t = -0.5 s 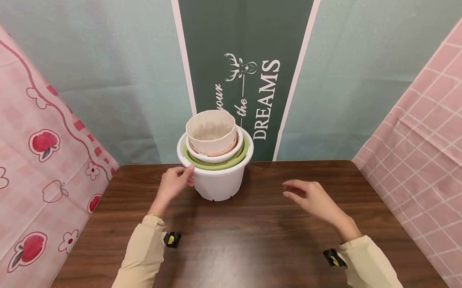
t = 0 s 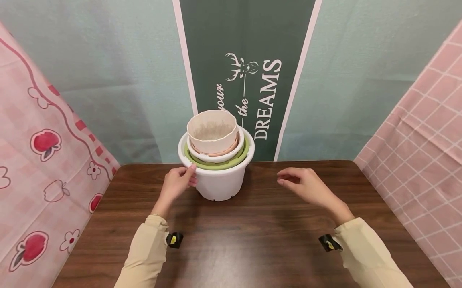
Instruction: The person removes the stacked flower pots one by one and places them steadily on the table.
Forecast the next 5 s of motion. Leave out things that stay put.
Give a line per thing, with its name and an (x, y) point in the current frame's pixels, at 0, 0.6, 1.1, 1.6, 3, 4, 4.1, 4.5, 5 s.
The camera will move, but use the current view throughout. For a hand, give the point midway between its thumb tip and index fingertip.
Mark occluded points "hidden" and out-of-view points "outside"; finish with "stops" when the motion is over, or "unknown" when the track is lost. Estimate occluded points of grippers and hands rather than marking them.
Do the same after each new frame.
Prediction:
right hand: (283, 182) (271, 170) (259, 157) (251, 147) (236, 130) (240, 132) (240, 132) (241, 132) (244, 128)

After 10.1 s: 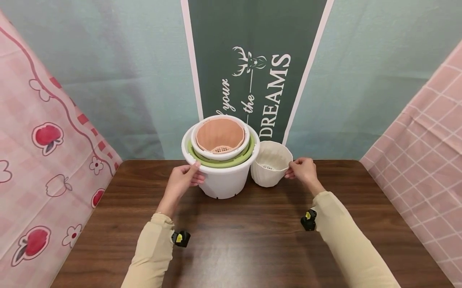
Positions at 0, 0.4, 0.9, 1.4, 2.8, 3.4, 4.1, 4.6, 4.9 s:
right hand: (296, 165) (294, 164) (291, 161) (292, 160) (280, 141) (269, 137) (257, 135) (251, 136) (250, 136)

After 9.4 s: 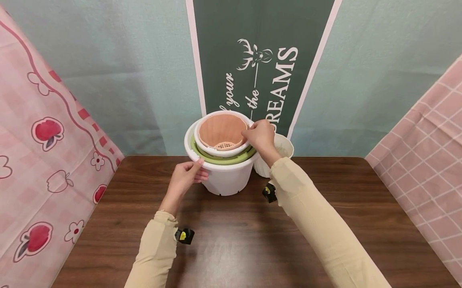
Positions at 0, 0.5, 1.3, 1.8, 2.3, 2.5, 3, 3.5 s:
right hand: (250, 135) (252, 134) (252, 134) (252, 134) (252, 133) (253, 131) (252, 129) (254, 122)

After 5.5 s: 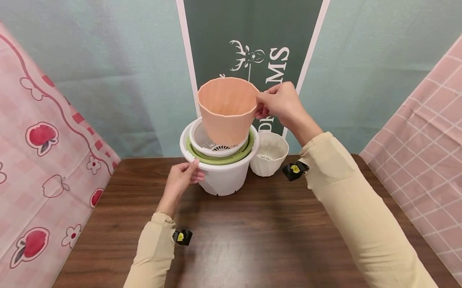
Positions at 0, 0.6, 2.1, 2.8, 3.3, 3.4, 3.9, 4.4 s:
peach faceted flower pot: (228, 110) (241, 108) (274, 108) (291, 114) (299, 124) (302, 125) (312, 130) (319, 137)
right hand: (264, 103) (275, 98) (312, 103) (328, 108) (336, 122) (338, 124) (347, 129) (352, 136)

